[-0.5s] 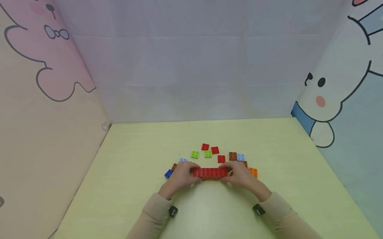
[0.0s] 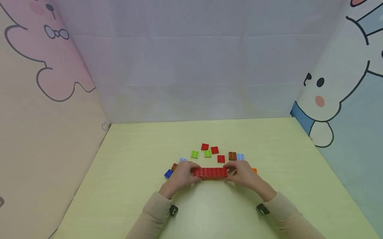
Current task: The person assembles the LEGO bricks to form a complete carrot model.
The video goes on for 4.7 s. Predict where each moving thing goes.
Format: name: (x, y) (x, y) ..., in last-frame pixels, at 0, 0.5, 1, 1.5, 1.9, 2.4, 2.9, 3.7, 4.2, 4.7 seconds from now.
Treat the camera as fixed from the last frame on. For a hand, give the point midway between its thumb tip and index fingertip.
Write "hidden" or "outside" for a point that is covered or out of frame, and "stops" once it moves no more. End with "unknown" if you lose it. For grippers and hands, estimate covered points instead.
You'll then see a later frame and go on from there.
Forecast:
orange square LEGO brick: (254, 171) (254, 171) (254, 171) (252, 172) (252, 171) (243, 167) (235, 166) (225, 169) stops
right hand: (222, 174) (236, 168) (247, 170) (249, 174) (248, 172) (240, 168) (231, 169) (221, 171) stops

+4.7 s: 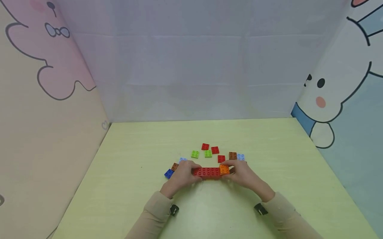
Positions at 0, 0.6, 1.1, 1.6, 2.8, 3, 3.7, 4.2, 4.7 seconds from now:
left hand: (201, 174) (201, 174) (201, 174) (201, 175) (201, 174) (201, 174) (190, 170) (171, 168) (169, 174)

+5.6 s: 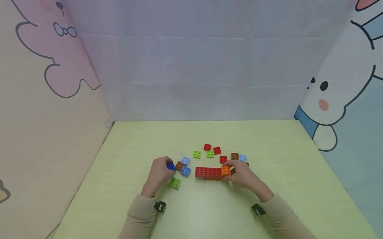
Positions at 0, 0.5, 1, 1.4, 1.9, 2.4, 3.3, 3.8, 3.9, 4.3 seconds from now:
dark blue square LEGO brick: (171, 167) (184, 164) (194, 166) (197, 169) (198, 170) stops
left hand: (171, 168) (185, 165) (195, 167) (198, 169) (200, 171) stops

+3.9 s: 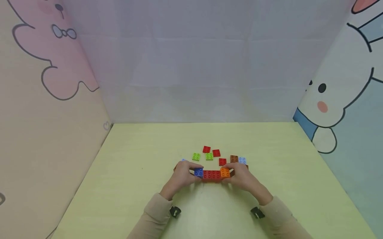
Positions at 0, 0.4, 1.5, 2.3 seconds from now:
left hand: (201, 174) (201, 174) (201, 174) (188, 168)

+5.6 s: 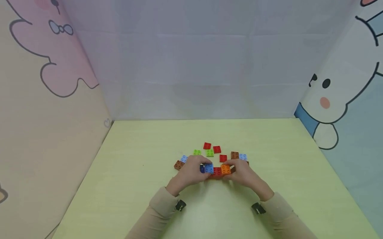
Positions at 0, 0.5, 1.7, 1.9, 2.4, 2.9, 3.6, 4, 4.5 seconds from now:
right hand: (221, 172) (221, 173) (221, 172) (221, 172) (221, 172) (220, 172) (221, 171) (237, 168) (242, 167)

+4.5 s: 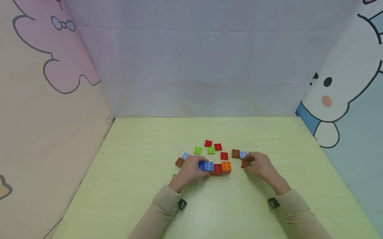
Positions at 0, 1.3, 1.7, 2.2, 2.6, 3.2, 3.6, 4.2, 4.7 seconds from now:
brown square LEGO brick: (245, 163) (221, 160) (218, 163) stops
right hand: (243, 165) (218, 161) (214, 164) stops

